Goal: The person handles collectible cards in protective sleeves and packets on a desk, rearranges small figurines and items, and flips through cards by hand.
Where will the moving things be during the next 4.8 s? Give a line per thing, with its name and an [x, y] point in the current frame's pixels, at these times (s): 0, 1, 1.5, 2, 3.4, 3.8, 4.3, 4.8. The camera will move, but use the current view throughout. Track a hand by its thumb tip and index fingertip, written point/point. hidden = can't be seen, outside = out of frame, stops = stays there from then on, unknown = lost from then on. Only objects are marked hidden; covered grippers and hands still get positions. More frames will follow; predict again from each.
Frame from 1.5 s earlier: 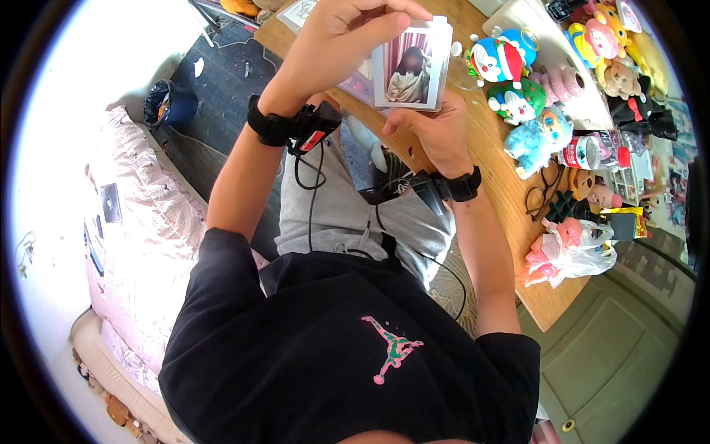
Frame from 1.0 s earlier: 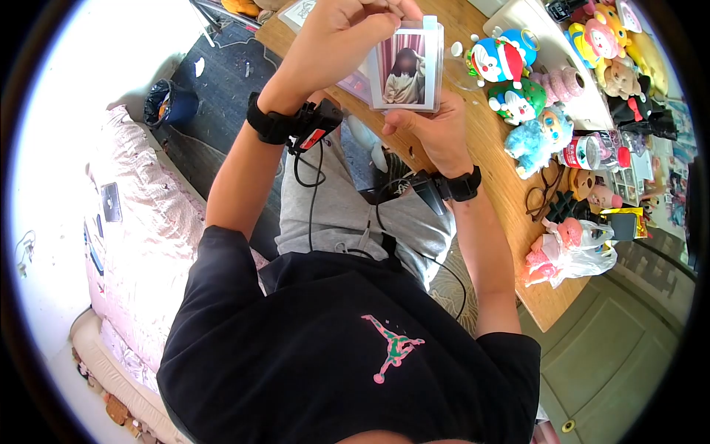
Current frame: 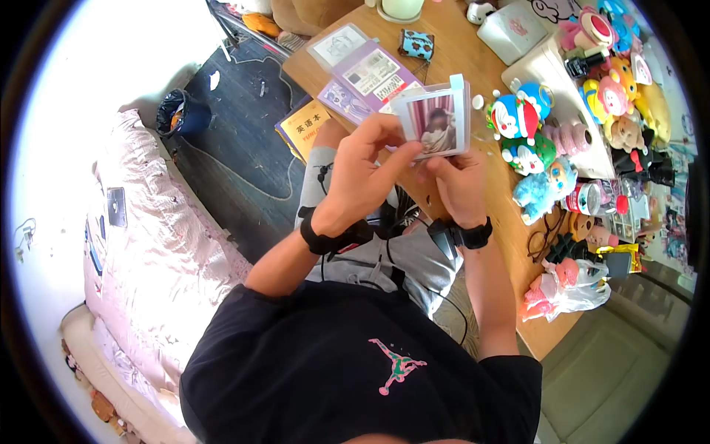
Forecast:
stack of photo cards in clear sleeves: [434, 121] [344, 46] stops
purple packet with white labels: [375, 75] [375, 75] [400, 100] [403, 109] [421, 128] [430, 129] [409, 121] [399, 104]
lilac illustrated packet: [345, 102] [345, 102] [383, 123] [391, 127] [432, 152] [439, 152] [436, 156] [432, 136]
small black and white figurine: [479, 12] [479, 12] [479, 12] [479, 12] [478, 65] [472, 67] stops
left hand: [415, 148]/[407, 127] [344, 61]/[342, 24] [352, 129]/[399, 63] [485, 54]/[488, 33] [465, 64]/[473, 54] [444, 125]/[477, 90] [383, 153]/[440, 104] [375, 142]/[435, 67]
right hand: [431, 161]/[423, 146] [442, 136]/[457, 112] [429, 141]/[440, 112] [409, 151]/[425, 118] [417, 150]/[427, 130] [422, 145]/[439, 122] [423, 143]/[441, 117] [418, 168]/[457, 82]

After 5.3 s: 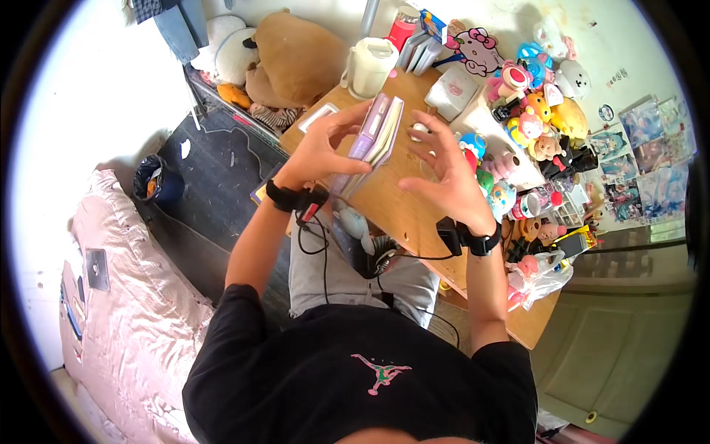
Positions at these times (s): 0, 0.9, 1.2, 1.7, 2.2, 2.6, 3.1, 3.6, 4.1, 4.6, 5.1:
purple packet with white labels: [364, 139] [424, 133] [447, 31] [438, 39] [441, 39] [436, 45] [392, 107] [391, 104] [393, 96] [385, 109] [397, 103]
lilac illustrated packet: [383, 139] [442, 142] [473, 48] [453, 55] [456, 56] [452, 59] [454, 56] [455, 59] [443, 67] [434, 68] [433, 66]
left hand: [372, 174]/[375, 102] [422, 192]/[381, 96] [401, 188]/[381, 118] [381, 168]/[364, 120] [376, 160]/[366, 126] [379, 161]/[371, 133] [383, 125]/[375, 98] [378, 122]/[373, 95] [393, 116]/[388, 98] [371, 148]/[373, 128] [373, 127]/[376, 107]
right hand: [403, 181]/[420, 115] [433, 154]/[450, 81] [480, 32]/[491, 4] [452, 41]/[463, 23] [459, 45]/[466, 25] [468, 49]/[464, 42] [467, 46]/[468, 41] [466, 42]/[473, 39] [455, 43]/[460, 44] [444, 52]/[452, 40] [444, 55]/[454, 45]

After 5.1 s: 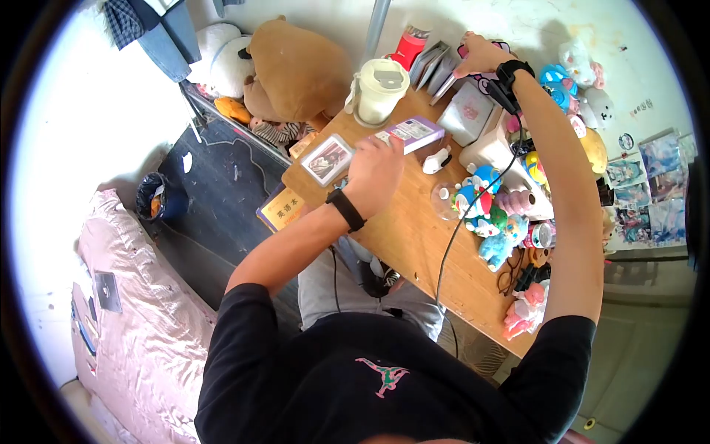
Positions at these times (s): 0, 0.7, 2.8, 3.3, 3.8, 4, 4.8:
purple packet with white labels: [408, 135] [483, 64] hidden hidden [457, 75] stops
lilac illustrated packet: [446, 84] hidden hidden hidden [462, 82] stops
left hand: [382, 162]/[385, 140] [470, 84]/[479, 73] unknown

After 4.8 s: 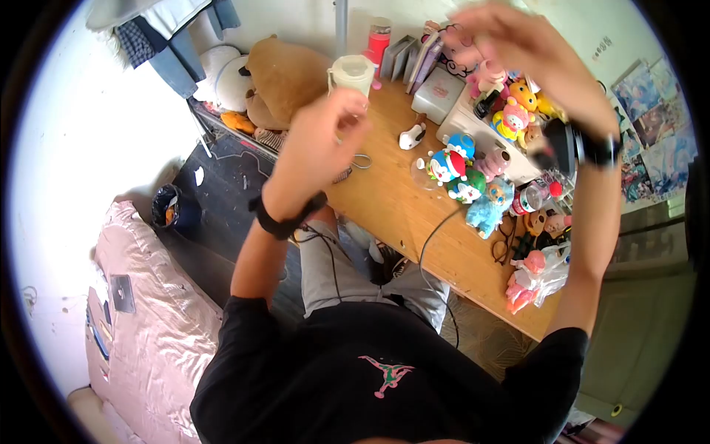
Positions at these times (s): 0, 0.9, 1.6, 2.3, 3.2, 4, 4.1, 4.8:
Doraemon figurine with red Santa hat: [446, 165] [446, 165] [446, 165] [446, 165] [446, 165] [450, 166] [451, 168] [413, 76]
bunch of grey card cases: [399, 59] [404, 50] [402, 51] [407, 53] [414, 59] [424, 72] [424, 72] hidden
left hand: [365, 123]/[362, 107] [408, 72]/[393, 52] [404, 69]/[388, 59] [399, 70]/[397, 67] [419, 87]/[402, 70] [452, 184]/[452, 147] [451, 184]/[450, 148] [420, 90]/[404, 60]
right hand: [491, 51]/[460, 24] [460, 248]/[456, 245] [461, 250]/[458, 246] stops

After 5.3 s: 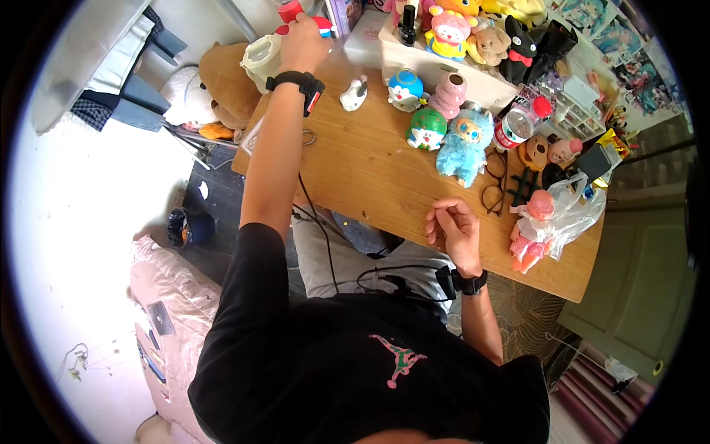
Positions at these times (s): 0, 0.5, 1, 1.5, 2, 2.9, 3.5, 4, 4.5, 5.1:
Doraemon figurine with red Santa hat: [318, 30] [333, 37] [335, 41] [338, 46] [334, 40] stops
green Doraemon figurine: [426, 129] [426, 129] [426, 129] [426, 129] [426, 129] [433, 128] [357, 21] [367, 15] [376, 14] [366, 25]
left hand: [328, 41]/[305, 24] [339, 46]/[317, 26] [343, 49]/[320, 31] [348, 54]/[321, 40] [336, 44]/[317, 30] [435, 144]/[429, 112] [361, 27]/[353, 4] [372, 20]/outside [379, 25]/outside [416, 104]/[404, 72]

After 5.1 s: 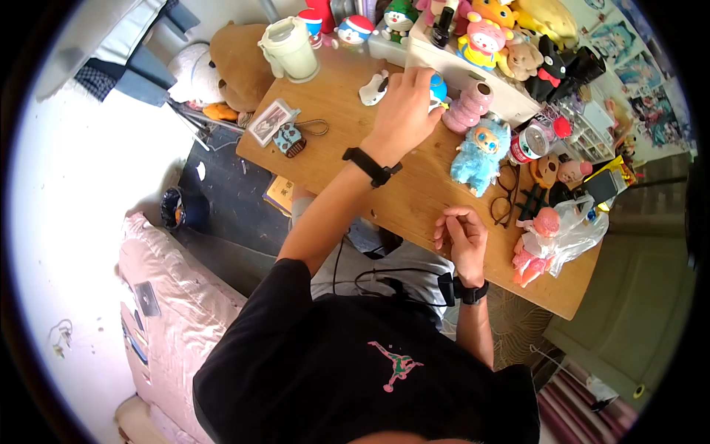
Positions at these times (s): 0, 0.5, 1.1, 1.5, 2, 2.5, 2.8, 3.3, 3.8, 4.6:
small black and white figurine: [374, 89] [371, 90] [368, 91] [398, 124] [412, 164] [428, 164] [422, 169] [418, 129] [423, 110] [416, 111]
small blue spotted case with strap: [290, 140] [290, 140] [290, 140] [290, 140] [290, 140] [290, 140] [290, 140] [290, 140] [290, 140] [328, 143]
blue Doraemon figurine: [435, 91] [413, 82] [328, 54] [364, 52] [385, 55] [380, 63] stops
left hand: [439, 107]/[432, 73] [425, 96]/[401, 55] [344, 62]/[308, 36] [374, 65]/[345, 36] [397, 67]/[372, 36] [384, 84]/[360, 45] [409, 178]/[397, 149] [418, 140]/[410, 119] [419, 131]/[422, 127] [332, 155]/[318, 132]
right hand: [449, 218]/[443, 212] [449, 217]/[444, 211] [359, 100]/[358, 77] [385, 135]/[392, 115] [400, 170]/[408, 147] [410, 177]/[439, 140] [411, 181]/[429, 143] [416, 161]/[417, 129] [415, 145]/[414, 119] [404, 193]/[415, 167]

